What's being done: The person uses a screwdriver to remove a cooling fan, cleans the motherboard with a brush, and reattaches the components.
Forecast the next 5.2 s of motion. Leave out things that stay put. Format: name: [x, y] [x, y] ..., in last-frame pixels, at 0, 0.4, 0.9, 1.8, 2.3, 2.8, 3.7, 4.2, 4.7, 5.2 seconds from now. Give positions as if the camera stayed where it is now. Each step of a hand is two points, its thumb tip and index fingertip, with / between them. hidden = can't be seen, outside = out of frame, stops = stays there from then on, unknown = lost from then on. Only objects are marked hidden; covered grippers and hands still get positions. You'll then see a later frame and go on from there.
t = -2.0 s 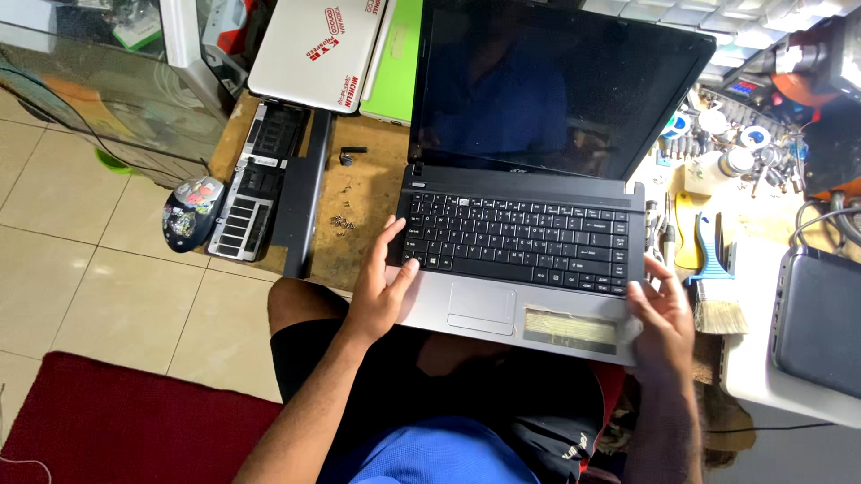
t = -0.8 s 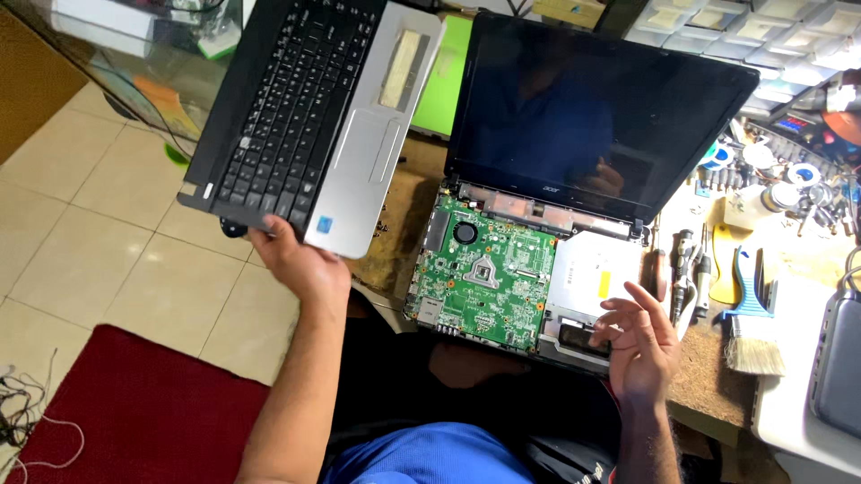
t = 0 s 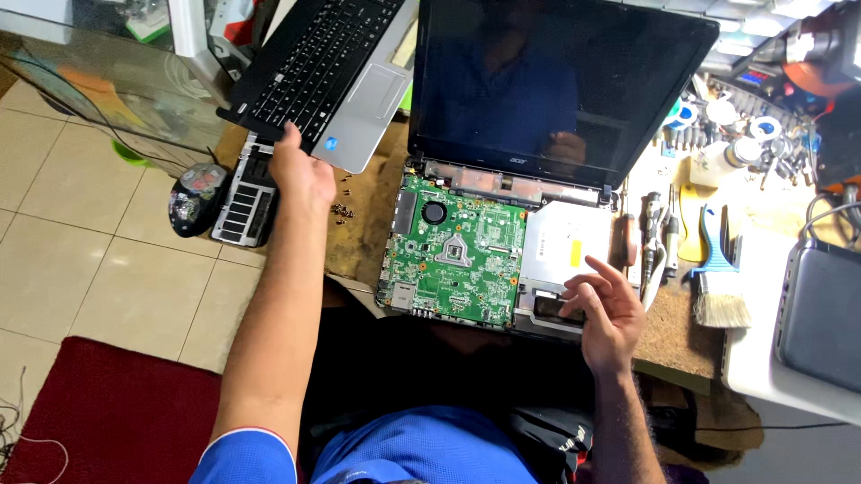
black and silver precision screwdriver: [652, 229] [652, 229] [652, 229] [696, 198] [577, 174] [473, 176] [627, 244] [637, 257] [658, 267] [631, 230]
red-handled screwdriver: [630, 239] [630, 239] [630, 239] [630, 239] [630, 239] [630, 239] [630, 239] [630, 239] [630, 239] [611, 244]
left hand: [289, 115]/[284, 128] [268, 96]/[280, 84] [268, 122]/[249, 130] [411, 244]/[419, 235] [386, 233]/[395, 222] [416, 237]/[425, 230] [535, 275]/[530, 269] [535, 280]/[540, 269] [549, 282]/[545, 260] [559, 268]/[562, 250]
right hand: [582, 287]/[591, 258] [626, 263]/[628, 247] [654, 219]/[652, 233] [686, 234]/[683, 242] [592, 214]/[590, 204] [495, 214]/[504, 204] [578, 253]/[587, 241] [578, 270]/[591, 251] [585, 280]/[596, 265] [658, 206]/[646, 208]

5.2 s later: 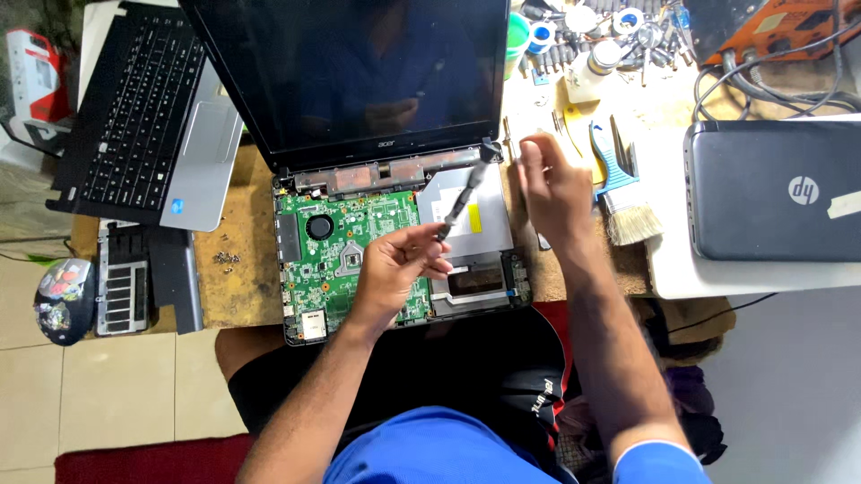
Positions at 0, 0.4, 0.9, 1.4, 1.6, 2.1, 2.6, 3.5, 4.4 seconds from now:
black and silver precision screwdriver: [464, 196] [392, 178] [407, 165] [413, 178] [421, 176] [368, 178] [441, 198] [394, 165] [369, 172]
red-handled screwdriver: [498, 194] [481, 206] [456, 224] [432, 256] [433, 260] [416, 287] [417, 254] [433, 263] hidden
left hand: [442, 246]/[444, 224] [409, 234]/[414, 212] [417, 229]/[426, 205] [414, 247]/[420, 222] [419, 249]/[426, 224] [387, 253]/[395, 229] [411, 251]/[408, 226] [399, 230]/[400, 210] [386, 231]/[389, 216]
right hand: [523, 146]/[516, 150] [523, 144]/[523, 126] [450, 237]/[431, 217] [437, 244]/[426, 242] [445, 250]/[440, 248] [421, 280]/[413, 288] [423, 261]/[420, 274] [442, 238]/[437, 244] [525, 154]/[528, 158]

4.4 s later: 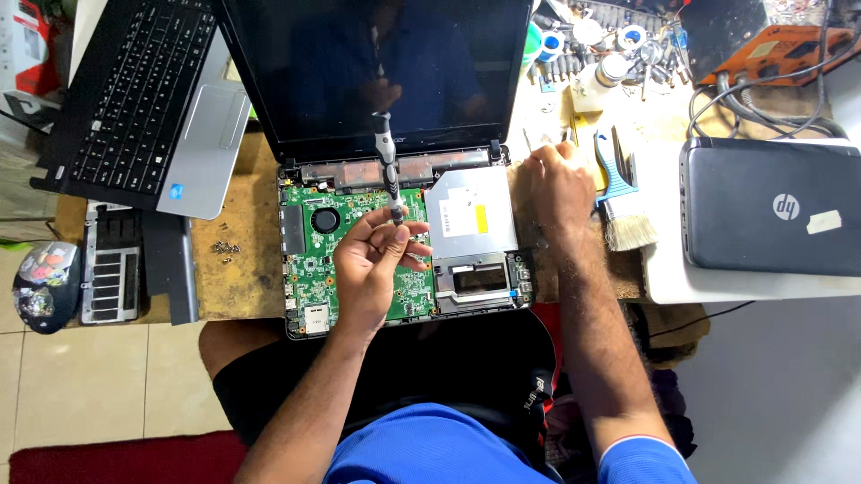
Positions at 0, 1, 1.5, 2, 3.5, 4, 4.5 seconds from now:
black and silver precision screwdriver: [389, 167] [389, 187] [386, 188] [387, 185] [382, 194] [388, 200] [436, 212]
left hand: [403, 227]/[405, 212] [413, 238]/[421, 216] [413, 241]/[423, 216] [413, 244]/[419, 219] [416, 252]/[417, 228] [422, 255]/[420, 231] [439, 276]/[439, 252]
right hand: [530, 159]/[532, 163] [423, 239]/[429, 233] [416, 254]/[414, 241] [408, 251]/[406, 248] [415, 257]/[421, 244] [419, 258]/[424, 246] [429, 229]/[444, 164]

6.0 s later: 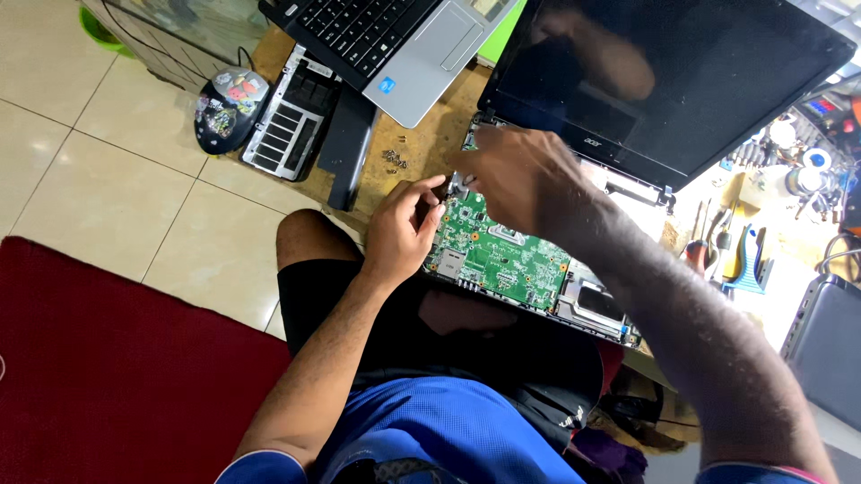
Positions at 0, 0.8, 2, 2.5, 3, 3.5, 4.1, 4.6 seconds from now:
black and silver precision screwdriver: [457, 181] [464, 180] [522, 163] [737, 195] [628, 254] [624, 261] [613, 262] [576, 254]
silver optical drive: [622, 241] [622, 241] [622, 241] [622, 241] [643, 232] [662, 235] [690, 237] [738, 251]
left hand: [440, 206]/[443, 180] [440, 207]/[444, 183] [445, 185]/[446, 184] [425, 161]/[427, 161] [579, 316]/[591, 250] [594, 325]/[606, 262] [513, 249]/[506, 217] [499, 253]/[498, 219]
right hand: [479, 179]/[474, 182] [469, 206]/[463, 172] [513, 169]/[512, 161] [724, 186]/[731, 188] [606, 257]/[644, 233] [619, 265]/[642, 244] [588, 258]/[618, 238] [570, 269]/[581, 239]

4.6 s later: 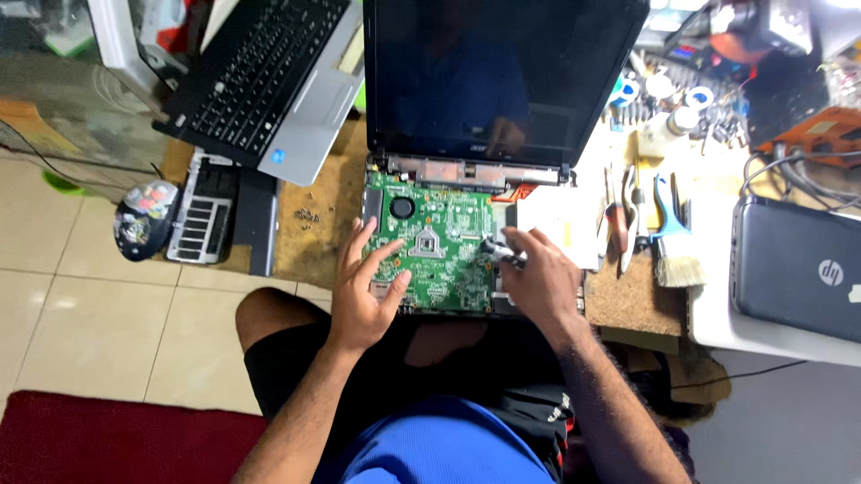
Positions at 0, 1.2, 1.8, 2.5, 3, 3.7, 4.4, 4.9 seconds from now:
black and silver precision screwdriver: [502, 251] [532, 213] [555, 223] [610, 219] [565, 210] [541, 203] [502, 221] [497, 219]
green motherboard with cooling fan: [429, 245] [453, 236] [463, 146] [470, 242] [469, 251] [471, 251] [471, 252] [477, 255]
left hand: [408, 272]/[402, 242] [353, 260]/[370, 244] [401, 176]/[403, 167] [419, 224]/[416, 250] [426, 240]/[399, 215] [423, 232]/[416, 219] [421, 231]/[415, 218] [475, 237]/[478, 230]
right hand: [501, 266]/[502, 236] [507, 221]/[513, 208] [566, 191]/[530, 200] [631, 200]/[601, 181] [547, 208]/[564, 180] [514, 210]/[542, 183] [500, 238]/[503, 219] [511, 221]/[500, 209]

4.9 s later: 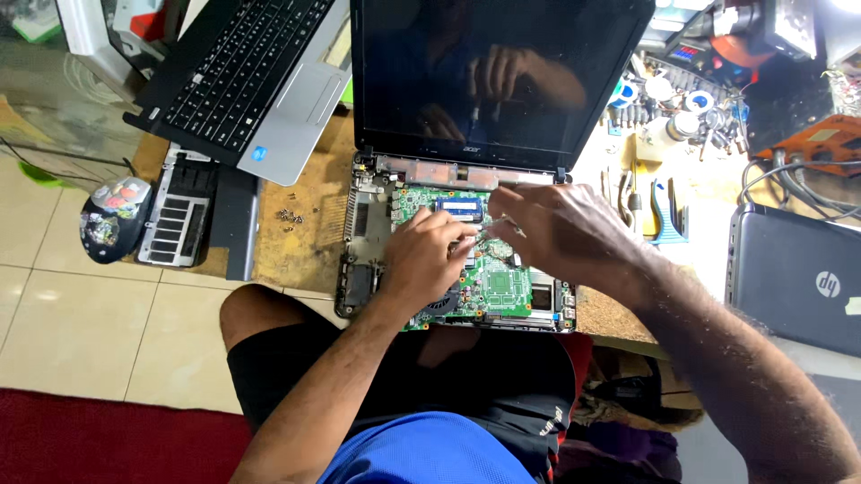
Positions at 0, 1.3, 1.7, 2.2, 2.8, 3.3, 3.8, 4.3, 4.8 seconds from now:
black and silver precision screwdriver: [492, 226] [505, 228] [519, 215] [487, 227] [472, 228] [450, 235] stops
left hand: [469, 242]/[472, 235] [480, 246]/[479, 239] [475, 238]/[476, 234] [438, 246]/[448, 239] stops
right hand: [508, 229]/[496, 215] [514, 228]/[494, 212] [528, 217]/[523, 207] [486, 224]/[482, 223] [473, 225]/[474, 220] [480, 224]/[466, 234] [462, 257]/[459, 217] [464, 232]/[464, 226] [467, 232]/[456, 224]

